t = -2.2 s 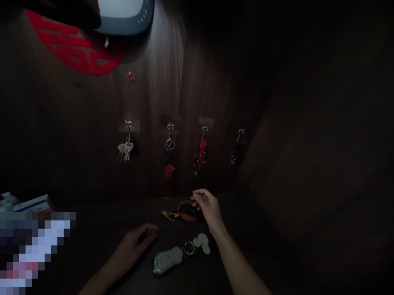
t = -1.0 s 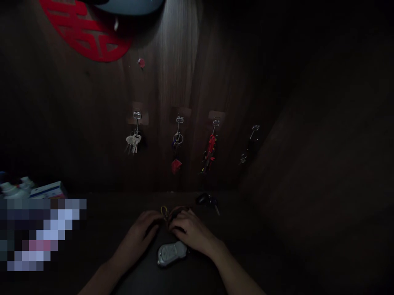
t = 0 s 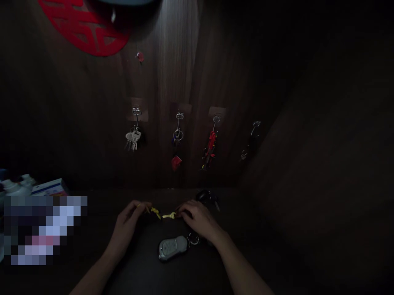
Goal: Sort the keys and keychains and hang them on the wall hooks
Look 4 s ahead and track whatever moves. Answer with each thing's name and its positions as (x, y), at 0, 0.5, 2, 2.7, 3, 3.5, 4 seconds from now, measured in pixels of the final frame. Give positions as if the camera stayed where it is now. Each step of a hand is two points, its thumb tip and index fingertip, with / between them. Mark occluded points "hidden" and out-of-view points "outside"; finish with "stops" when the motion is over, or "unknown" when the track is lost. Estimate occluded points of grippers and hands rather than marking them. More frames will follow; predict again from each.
keys on yellow cord loop: (155, 212) (158, 210) (161, 217) (161, 215) (163, 220) (166, 223) (198, 204)
left hand: (146, 203)/(149, 209) (149, 209)/(156, 197) (158, 214)/(159, 215) (160, 220)/(163, 212) (161, 220)/(162, 211) (155, 213)/(155, 208) (154, 212)/(156, 207)
right hand: (183, 213)/(177, 216) (195, 195)/(190, 193) (168, 214)/(158, 212) (166, 217)/(162, 217) (165, 216)/(163, 218) (169, 214)/(170, 219) (199, 189)/(198, 194)

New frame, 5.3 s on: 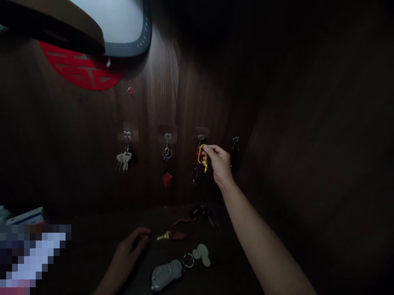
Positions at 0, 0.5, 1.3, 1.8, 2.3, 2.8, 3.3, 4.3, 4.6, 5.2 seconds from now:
keys on yellow cord loop: (204, 159) (202, 160) (199, 165) stops
dark strap keychain with small ring: (235, 157) (235, 157) (235, 157) (235, 157) (234, 156) (232, 158) (232, 159) (234, 160) (234, 157) (242, 157)
left hand: (149, 235)/(151, 234) (149, 237)/(152, 236) (150, 237)/(153, 239) (150, 237)/(153, 239) (150, 237)/(153, 239) (151, 237)/(154, 239) (150, 237)/(152, 239) (156, 248)/(161, 240) stops
right hand: (204, 146)/(203, 149) (200, 145)/(202, 151) (202, 163)/(201, 165) (219, 167)/(218, 168) (231, 158)/(232, 160) (227, 171)/(227, 171) (226, 181)/(225, 181) (233, 171)/(233, 167) (232, 161)/(232, 163) (243, 159)/(244, 163)

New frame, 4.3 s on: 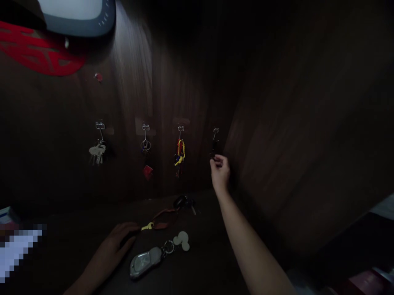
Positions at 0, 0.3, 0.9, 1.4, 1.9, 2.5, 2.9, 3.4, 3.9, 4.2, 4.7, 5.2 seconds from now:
brown strap with yellow key: (160, 220) (160, 220) (160, 220) (160, 220) (160, 220) (160, 220) (160, 220) (159, 221) (153, 223) (151, 224) (155, 220) (147, 222)
dark strap keychain with small ring: (214, 151) (214, 148) (220, 147) (185, 153) (184, 152) (182, 149) stops
left hand: (135, 237)/(141, 230) (134, 235)/(140, 231) (133, 235)/(140, 231) (132, 236)/(139, 233) (131, 236)/(139, 233) (132, 236)/(139, 232) (135, 233)/(140, 226) (152, 233)/(156, 228) (144, 216)/(145, 219) (143, 216)/(144, 218) (147, 224)/(151, 217) (143, 223)/(146, 221)
right hand: (212, 161)/(213, 157) (212, 151)/(212, 154) (220, 148)/(221, 153) (186, 153)/(187, 158) (183, 155)/(183, 158) (190, 189)/(188, 188) (194, 196)/(191, 195) (168, 225)/(161, 227) (164, 222)/(162, 222) (161, 219)/(161, 227) (160, 219)/(152, 215) (154, 226)/(148, 220)

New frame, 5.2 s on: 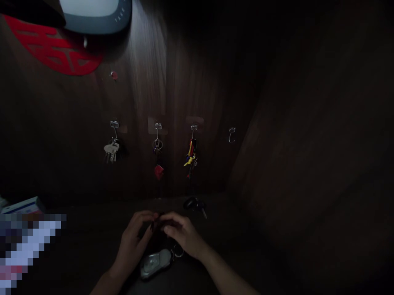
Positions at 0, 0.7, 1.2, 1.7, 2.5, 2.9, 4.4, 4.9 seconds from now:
brown strap with yellow key: (157, 223) (162, 225) (161, 225) (171, 217) (185, 157) (190, 153) stops
left hand: (153, 224)/(156, 222) (160, 230)/(163, 229) (159, 231)/(162, 230) (156, 229)/(160, 225) (157, 231)/(161, 230) stops
right hand: (164, 229)/(158, 222) (165, 229)/(160, 219) (164, 228)/(158, 224) (173, 210)/(172, 213) (185, 143)/(185, 147) (191, 135)/(192, 139) (191, 172)/(193, 170) (194, 197)/(194, 196)

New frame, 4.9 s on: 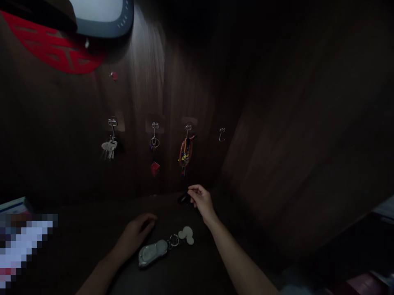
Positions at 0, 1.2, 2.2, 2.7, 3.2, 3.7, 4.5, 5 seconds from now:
black-headed keys on ring: hidden (192, 202) (167, 224) (162, 224) (161, 219) (159, 225) (161, 223) (184, 210)
black fob with key: (183, 198) (183, 198) (173, 211) stops
silver car fob with Mickey charm: (153, 253) (158, 242) (123, 231) stops
left hand: (155, 223)/(158, 221) (161, 246)/(172, 237) (159, 229)/(163, 224) (151, 229)/(152, 229) (156, 222)/(156, 223) (156, 221)/(153, 222) (145, 213)/(146, 224) (151, 220)/(153, 219)
right hand: (189, 190)/(189, 190) (189, 205)/(186, 195) (175, 211)/(174, 213) (181, 207)/(179, 209) (165, 224)/(158, 217) (156, 234)/(154, 227) (159, 226)/(157, 226) (182, 198)/(181, 202)

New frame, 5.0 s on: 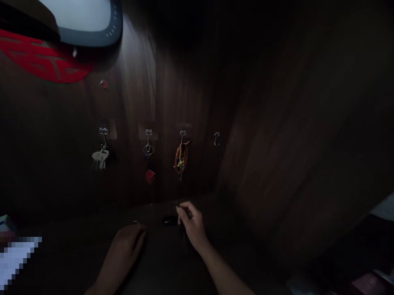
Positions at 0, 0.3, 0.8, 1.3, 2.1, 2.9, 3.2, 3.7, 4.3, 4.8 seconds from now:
black-headed keys on ring: (180, 220) (203, 199) (219, 160) (213, 158) stops
black fob with key: (170, 220) (170, 220) (170, 220) (170, 220) (170, 220) (170, 221) (157, 230) (159, 238) (153, 233) (157, 229)
left hand: (146, 234)/(148, 232) (147, 236)/(150, 235) (147, 236)/(151, 235) (147, 236)/(151, 234) (147, 236)/(150, 235) (145, 235)/(150, 234) (147, 234)/(153, 230) (157, 237)/(161, 235) (151, 226)/(151, 233) (156, 232)/(157, 224)
right hand: (178, 208)/(178, 212) (202, 184)/(201, 189) (219, 149)/(220, 153) (213, 152)/(214, 154) (203, 186)/(204, 182) (172, 227)/(169, 221) (162, 226)/(161, 226) (157, 227)/(157, 229) (157, 226)/(155, 229) (161, 221)/(162, 225)

